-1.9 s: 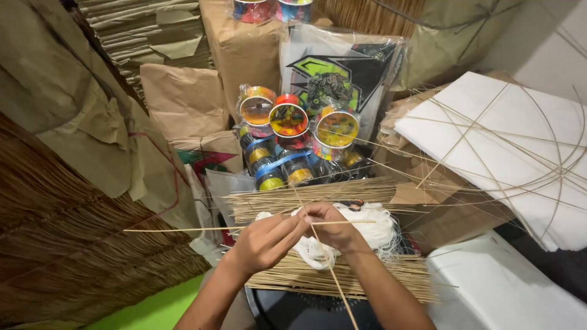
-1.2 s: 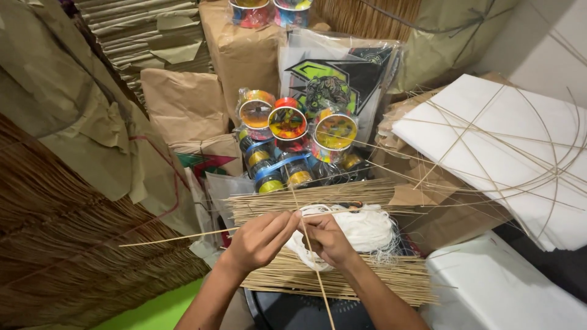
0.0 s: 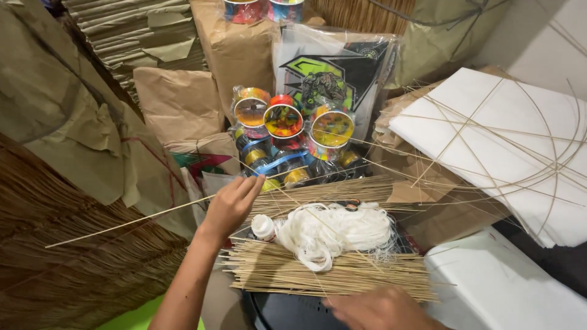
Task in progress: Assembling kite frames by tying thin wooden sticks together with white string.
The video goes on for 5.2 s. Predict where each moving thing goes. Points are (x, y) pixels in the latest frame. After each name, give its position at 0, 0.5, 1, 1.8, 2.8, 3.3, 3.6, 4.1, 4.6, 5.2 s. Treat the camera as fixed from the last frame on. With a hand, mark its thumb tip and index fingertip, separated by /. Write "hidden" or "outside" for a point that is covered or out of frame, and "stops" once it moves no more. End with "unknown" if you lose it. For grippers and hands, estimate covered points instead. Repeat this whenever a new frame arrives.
crossed wooden stick kite frame: (267, 178) (291, 218) (320, 263) (307, 242) (298, 212) (304, 209) (305, 207) (301, 205) (303, 206) (290, 189)
left hand: (251, 185)/(262, 176) (279, 221)/(288, 218) (312, 267)/(319, 258) (292, 249)/(304, 238) (290, 220)/(295, 211) (298, 217)/(302, 207) (300, 217)/(303, 208) (291, 211)/(297, 205) (297, 210)/(302, 205) (284, 194)/(288, 189)
right hand: (339, 316)/(330, 300) (408, 136)/(399, 137) (313, 132)/(303, 137) (314, 188)/(298, 170) (306, 232)/(294, 236) (310, 237)/(296, 232) (315, 238)/(301, 234) (315, 224)/(302, 222) (310, 228)/(297, 229) (307, 241)/(294, 236)

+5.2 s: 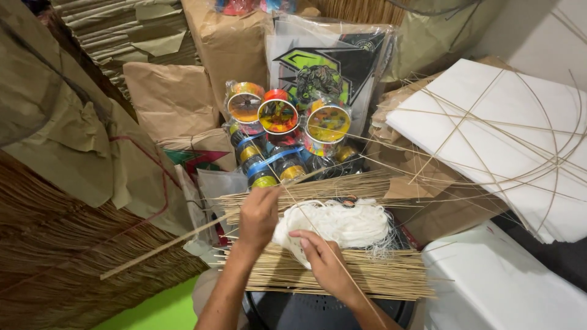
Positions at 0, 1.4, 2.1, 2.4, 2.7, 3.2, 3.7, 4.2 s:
crossed wooden stick kite frame: (284, 187) (293, 245) (274, 220) (278, 214) (268, 211) (256, 189) (255, 194) (234, 185)
left hand: (278, 193)/(282, 188) (279, 246)/(290, 244) (260, 222)/(270, 219) (263, 215)/(273, 215) (258, 206)/(266, 203) (251, 194)/(253, 190) (250, 200)/(251, 194) (230, 191)/(232, 184)
right hand: (302, 241)/(288, 236) (313, 103)/(308, 112) (283, 193)/(262, 191) (281, 216)/(277, 218) (279, 221)/(271, 222) (312, 225)/(305, 231) (338, 159)/(325, 166) (331, 139)/(316, 144)

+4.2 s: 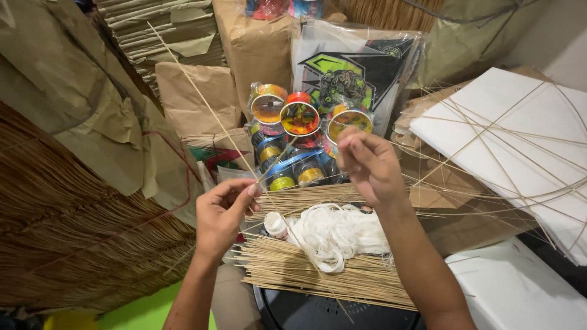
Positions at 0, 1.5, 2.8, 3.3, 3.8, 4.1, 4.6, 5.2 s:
crossed wooden stick kite frame: (259, 182) (287, 212) (277, 205) (278, 203) (279, 204) (286, 206) (288, 210) (291, 213)
left hand: (254, 187)/(256, 182) (283, 217)/(286, 213) (272, 208)/(275, 204) (274, 208)/(277, 205) (276, 208)/(279, 204) (282, 210)/(286, 206) (285, 214)/(289, 211) (288, 217)/(292, 215)
right hand: (356, 142)/(341, 146) (312, 192)/(309, 153) (321, 210)/(313, 193) (333, 191)/(324, 186) (304, 214)/(300, 218) (345, 200)/(341, 203) (313, 185)/(314, 157) (310, 192)/(316, 147)

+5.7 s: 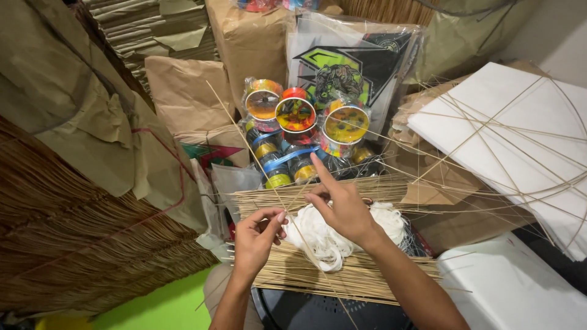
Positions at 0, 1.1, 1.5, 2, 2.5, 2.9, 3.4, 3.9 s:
crossed wooden stick kite frame: (285, 211) (272, 200) (265, 195) (264, 195) (271, 205) (287, 216) (285, 211) (292, 213)
left hand: (282, 215)/(285, 213) (268, 204)/(268, 200) (261, 200)/(262, 196) (261, 202)/(263, 197) (266, 213)/(270, 210) (282, 222)/(287, 219) (280, 217)/(283, 216) (288, 221)/(290, 218)
right hand: (306, 197)/(314, 155) (321, 222)/(313, 215) (344, 215)/(333, 215) (329, 217)/(325, 220) (332, 207)/(328, 213) (327, 201)/(319, 184) (302, 208)/(297, 206) (298, 221)/(298, 218)

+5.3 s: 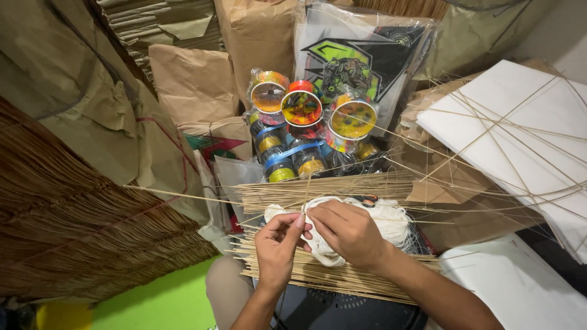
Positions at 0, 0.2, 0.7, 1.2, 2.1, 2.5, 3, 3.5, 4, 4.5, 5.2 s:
crossed wooden stick kite frame: (305, 209) (306, 210) (303, 209) (297, 209) (298, 217) (307, 221) stops
left hand: (302, 220)/(306, 219) (303, 219)/(308, 219) (300, 217)/(305, 218) (293, 216)/(297, 214) (295, 225)/(299, 222) (304, 228)/(308, 226) stops
right hand: (313, 217)/(309, 215) (311, 218)/(310, 216) (310, 217)/(309, 214) (307, 272)/(316, 270) (316, 222)/(316, 231) (343, 182)/(340, 189) (321, 190)/(320, 158) (345, 174)/(339, 151) (342, 175)/(330, 154) (334, 179)/(327, 156) (324, 186)/(325, 166)

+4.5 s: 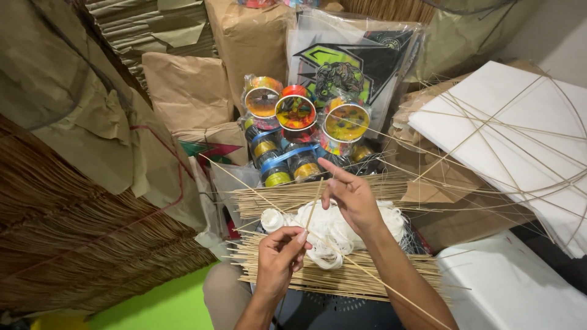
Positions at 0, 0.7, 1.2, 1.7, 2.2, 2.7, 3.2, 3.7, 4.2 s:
crossed wooden stick kite frame: (306, 229) (306, 228) (294, 216) (286, 212) (289, 214) (307, 227) (306, 219) (300, 218) (310, 222)
left hand: (303, 236)/(307, 233) (304, 233)/(307, 230) (291, 223)/(294, 219) (285, 220)/(287, 216) (287, 222)/(289, 218) (303, 233)/(307, 231) (302, 226)/(306, 223) (298, 225)/(301, 225) (308, 227)/(310, 226)
right hand: (328, 182)/(321, 160) (319, 189)/(319, 170) (323, 214)/(326, 198) (326, 220)/(325, 219) (333, 212)/(329, 212) (327, 207)/(325, 210) (310, 221)/(297, 207) (306, 215)/(304, 195) (316, 224)/(315, 218)

